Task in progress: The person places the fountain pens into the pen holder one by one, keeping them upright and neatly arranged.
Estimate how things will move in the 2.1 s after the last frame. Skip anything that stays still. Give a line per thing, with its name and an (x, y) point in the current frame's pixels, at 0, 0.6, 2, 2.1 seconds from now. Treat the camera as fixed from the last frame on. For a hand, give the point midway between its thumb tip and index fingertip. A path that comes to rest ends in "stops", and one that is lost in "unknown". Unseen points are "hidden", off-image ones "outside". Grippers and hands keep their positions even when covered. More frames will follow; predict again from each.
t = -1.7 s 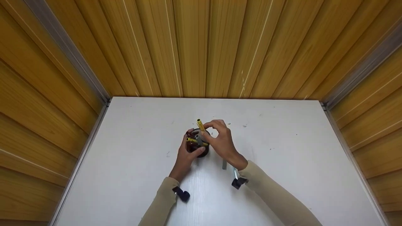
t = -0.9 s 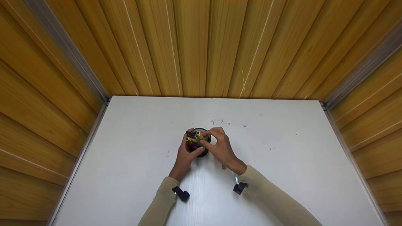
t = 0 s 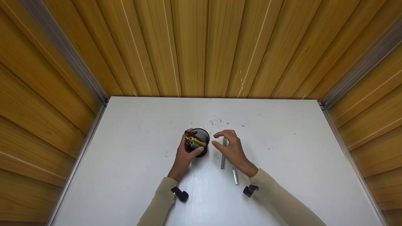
right hand: (216, 141) (224, 147) (232, 157) (233, 158)

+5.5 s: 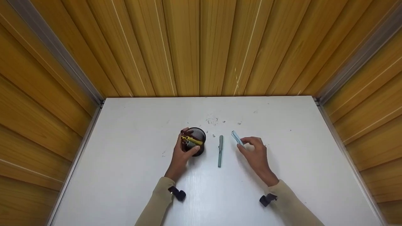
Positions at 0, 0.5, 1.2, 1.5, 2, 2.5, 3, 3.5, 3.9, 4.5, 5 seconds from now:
light blue fountain pen: (239, 140) (238, 137) (234, 132) (229, 131) (221, 130) (215, 130) (209, 128) (203, 127) (201, 126) (197, 123) (194, 125)
right hand: (242, 145) (241, 142) (237, 137) (232, 136) (225, 135) (218, 134) (212, 132) (207, 131) (204, 131) (199, 127) (196, 128)

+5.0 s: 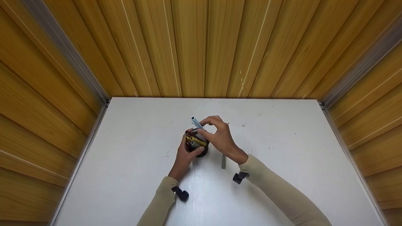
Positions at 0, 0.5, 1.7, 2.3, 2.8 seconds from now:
light blue fountain pen: (199, 126) (197, 127) (200, 146) stops
right hand: (201, 129) (200, 132) (209, 140) (219, 143) (225, 147)

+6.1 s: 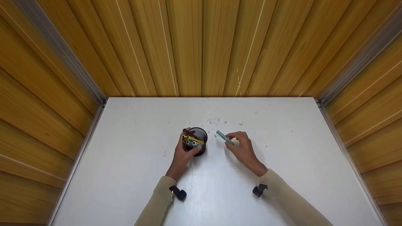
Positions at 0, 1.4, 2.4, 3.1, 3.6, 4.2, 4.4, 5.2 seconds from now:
gray-green fountain pen: (226, 139) (227, 134) (224, 131) (217, 131) (212, 130) (206, 128) (205, 127) (200, 124)
right hand: (229, 142) (229, 137) (226, 134) (220, 134) (215, 133) (209, 132) (207, 131) (203, 128)

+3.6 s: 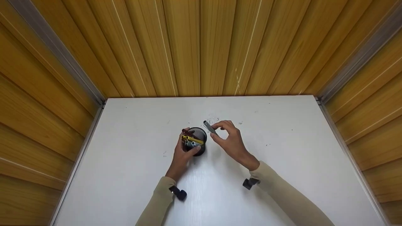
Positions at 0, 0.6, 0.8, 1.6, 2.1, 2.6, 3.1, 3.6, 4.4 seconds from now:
gray-green fountain pen: (211, 129) (205, 128) (203, 127) (198, 124) (195, 125) (193, 127) (195, 132) (194, 138) (196, 140)
right hand: (214, 133) (207, 132) (206, 131) (202, 128) (198, 129) (195, 131) (199, 137) (202, 138) (216, 136)

